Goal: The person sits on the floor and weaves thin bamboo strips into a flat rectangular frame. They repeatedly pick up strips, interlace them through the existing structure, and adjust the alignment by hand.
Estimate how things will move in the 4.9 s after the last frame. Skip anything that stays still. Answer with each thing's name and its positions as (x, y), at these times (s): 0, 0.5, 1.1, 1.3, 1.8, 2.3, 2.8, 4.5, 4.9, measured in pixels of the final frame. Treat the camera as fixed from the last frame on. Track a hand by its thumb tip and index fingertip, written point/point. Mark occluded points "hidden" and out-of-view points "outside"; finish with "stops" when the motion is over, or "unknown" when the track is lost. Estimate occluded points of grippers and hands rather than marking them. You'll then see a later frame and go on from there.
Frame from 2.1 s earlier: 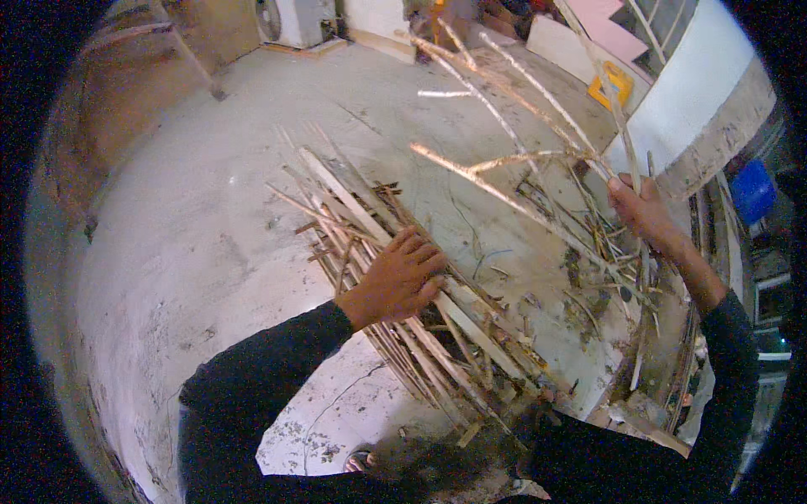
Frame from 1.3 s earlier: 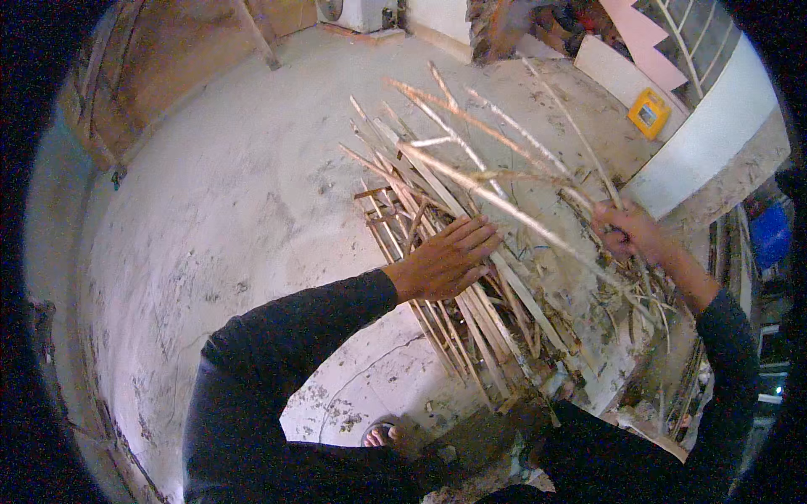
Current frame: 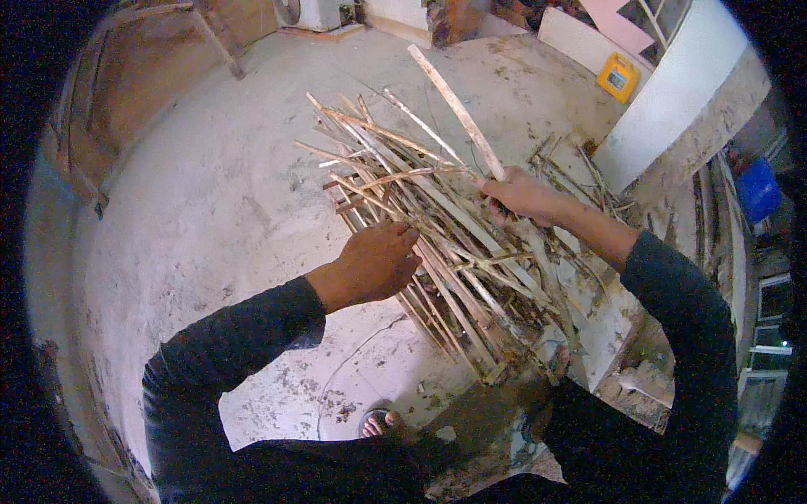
long flat pale strip: (511, 192) (502, 211) (491, 220) (489, 221) (520, 250) (521, 249) (508, 223) (540, 248) (540, 248)
left hand: (412, 260)/(413, 231) (417, 250)/(421, 227) (402, 243)/(403, 239) (404, 241)/(425, 217) (400, 250)/(438, 214) (393, 251)/(432, 210) (397, 252)/(434, 209) (378, 247)/(410, 206) (378, 250)/(411, 206)
right hand: (475, 183)/(487, 200) (469, 197)/(485, 192) (459, 188)/(461, 180) (457, 193)/(450, 183) (515, 257)/(521, 246) (528, 265)/(528, 260) (507, 218)/(508, 214) (498, 234)/(497, 220) (494, 237)/(494, 226)

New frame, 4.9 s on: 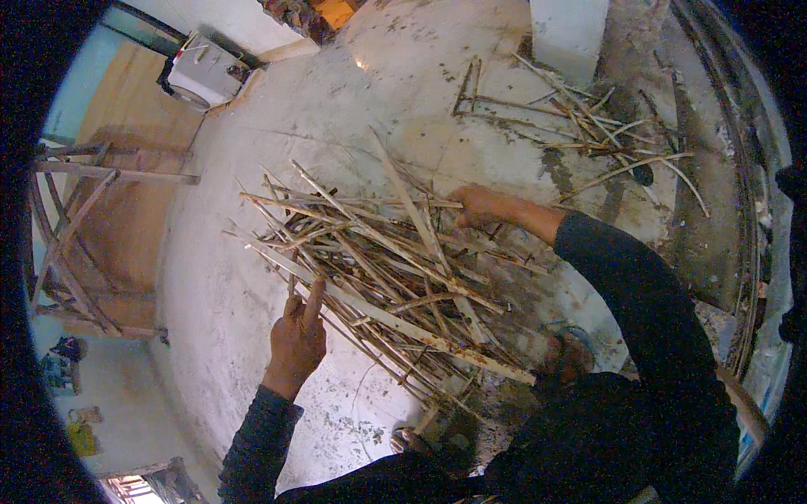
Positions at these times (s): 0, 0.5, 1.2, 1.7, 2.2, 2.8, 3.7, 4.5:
straight tan strip: (435, 204) (416, 218) (406, 229) (398, 235) (406, 243) (430, 264) (438, 278) hidden
small bunch of slender sticks: (565, 93) (565, 93) (565, 93) (565, 93) (565, 93) (565, 93) (579, 107) (520, 69)
left hand: (314, 324)/(315, 278) (313, 329)/(315, 280) (318, 327)/(319, 277) (317, 335)/(315, 282) (375, 224)/(382, 196) (385, 237)/(385, 225) (390, 237)/(378, 238) (406, 239)/(401, 236)
right hand: (452, 225)/(450, 209) (448, 246)/(431, 233) (414, 254)/(410, 245) (416, 261)/(409, 252) (421, 263)/(414, 252) (413, 280)/(404, 264) (571, 145)/(593, 125) (569, 157)/(574, 113)

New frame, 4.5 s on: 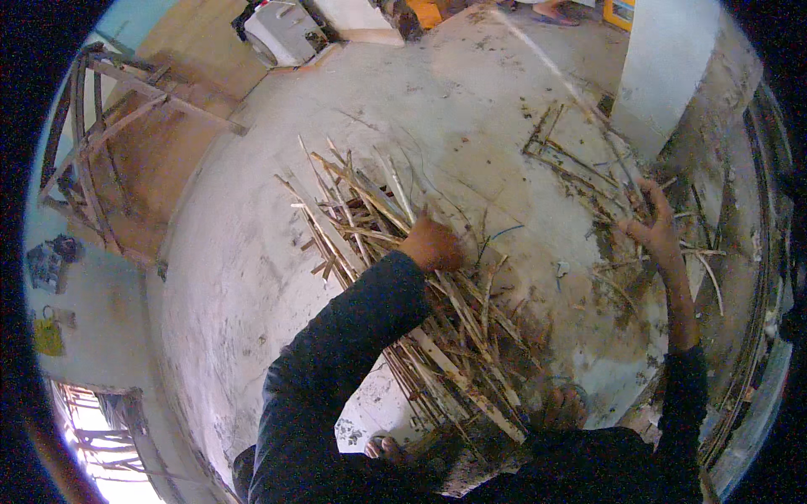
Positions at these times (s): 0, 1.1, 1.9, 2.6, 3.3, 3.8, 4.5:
small bunch of slender sticks: (605, 132) (512, 257) (485, 245) (475, 239) (474, 217) (491, 245) (476, 260)
left hand: (447, 257)/(442, 252) (448, 253)/(424, 252) (443, 258)/(423, 258) (433, 256)/(419, 257) (438, 258)/(425, 259) (437, 253)/(420, 254) (441, 263)/(447, 250)
right hand: (623, 226)/(637, 187) (532, 293)/(528, 287) (469, 252)/(474, 260) (488, 271)/(488, 255) (494, 240)/(500, 245) (491, 261)/(495, 265) (468, 282)/(465, 273)

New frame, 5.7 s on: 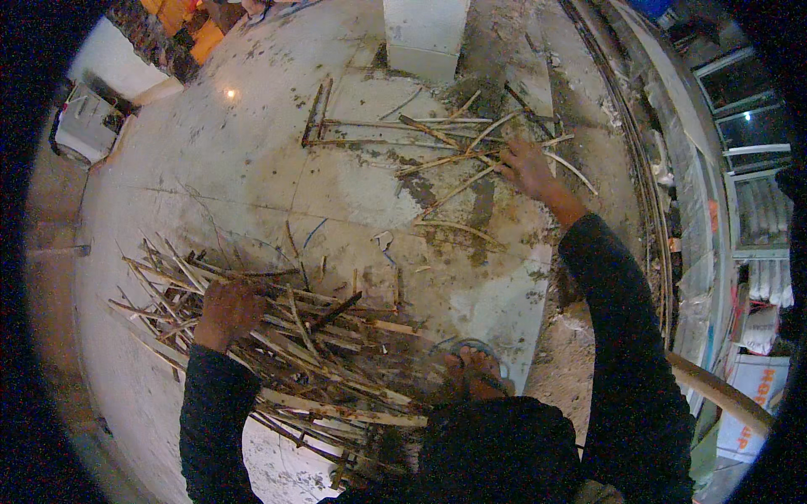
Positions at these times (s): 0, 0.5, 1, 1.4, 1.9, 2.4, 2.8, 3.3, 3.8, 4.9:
bunch of curved sticks with dark crosspiece: (507, 157) (488, 151) (478, 153) (487, 145) (378, 121) (150, 282) (184, 346) (220, 304) (256, 267) (250, 309)
left hand: (261, 302)/(259, 288) (263, 305)/(264, 295) (266, 303)/(263, 297) (271, 299)/(265, 298) (278, 284)/(270, 285) (291, 271)/(284, 268) (297, 253)/(291, 249) (293, 263)/(286, 256) (289, 265)/(280, 255) (277, 289)/(265, 270)
right hand: (499, 169)/(502, 155) (479, 161)/(483, 143) (486, 163)/(486, 146) (494, 136)/(499, 124) (387, 110)/(396, 138) (100, 223)/(142, 257) (153, 305)/(173, 332) (204, 303)/(223, 274) (215, 248)/(229, 246) (236, 265)/(255, 269)

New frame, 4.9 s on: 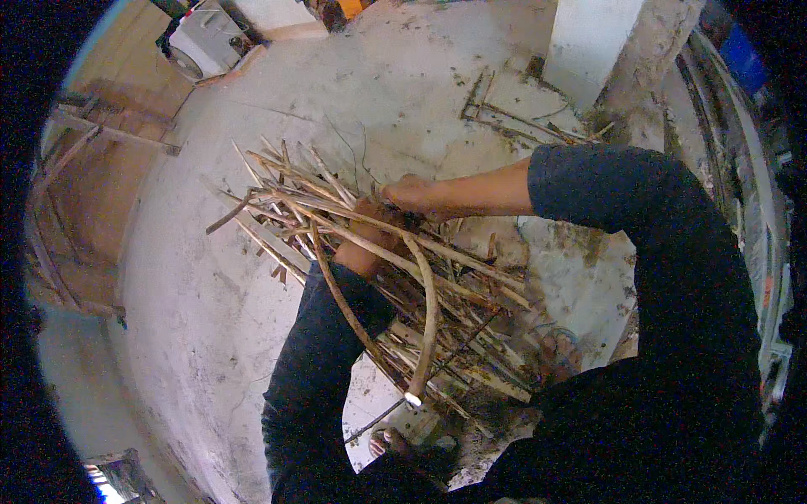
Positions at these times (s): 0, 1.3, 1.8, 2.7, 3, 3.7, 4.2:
bunch of curved sticks with dark crosspiece: (378, 239) (334, 270) (382, 259) (388, 268) (413, 268) stops
thin dark tie wire: (372, 176) (370, 184) (386, 185) (387, 179) (394, 171) (431, 174) (402, 202)
left hand: (415, 229)/(405, 210) (365, 308)/(365, 256) (358, 313)/(379, 316) (433, 360)/(431, 336) (335, 312)/(344, 294) (389, 200)/(367, 203) (390, 227)/(391, 215)
right hand: (377, 196)/(389, 208) (377, 207)/(380, 215) (381, 201)/(382, 216) (391, 185)/(397, 209) (394, 196)/(403, 219) (429, 198)/(433, 231) (421, 207)/(417, 235)

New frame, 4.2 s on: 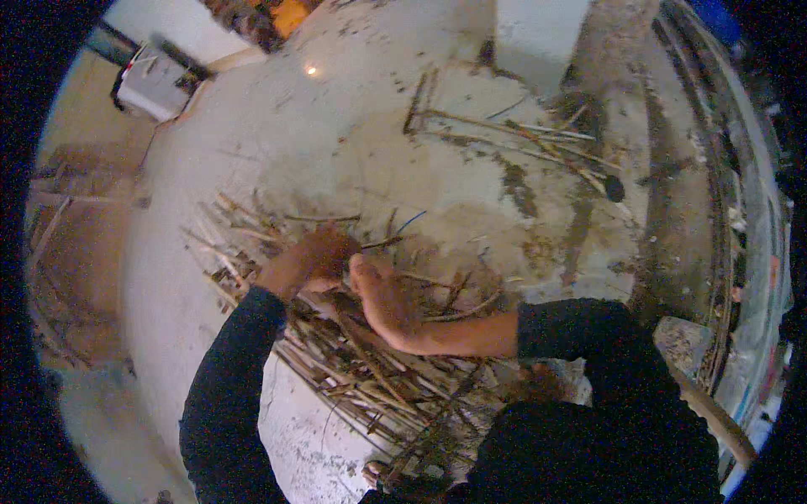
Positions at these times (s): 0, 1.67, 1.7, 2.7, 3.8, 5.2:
rusty frame piece bunched with sticks: (485, 130) (485, 130) (485, 130) (500, 153) (253, 250) (276, 299)
thin dark tie wire: (347, 246) (343, 217) (344, 218) (344, 218) (416, 206) (382, 217)
left hand: (344, 269)/(345, 254) (373, 292)/(378, 280) (375, 291)/(379, 278) (377, 291)/(374, 283) (417, 259)/(418, 252) (404, 269)/(403, 252)
right hand: (359, 259)/(363, 286) (539, 147)/(546, 121) (537, 150)/(542, 120) (531, 181)/(529, 148) (237, 367)/(287, 291) (332, 230)/(383, 220)

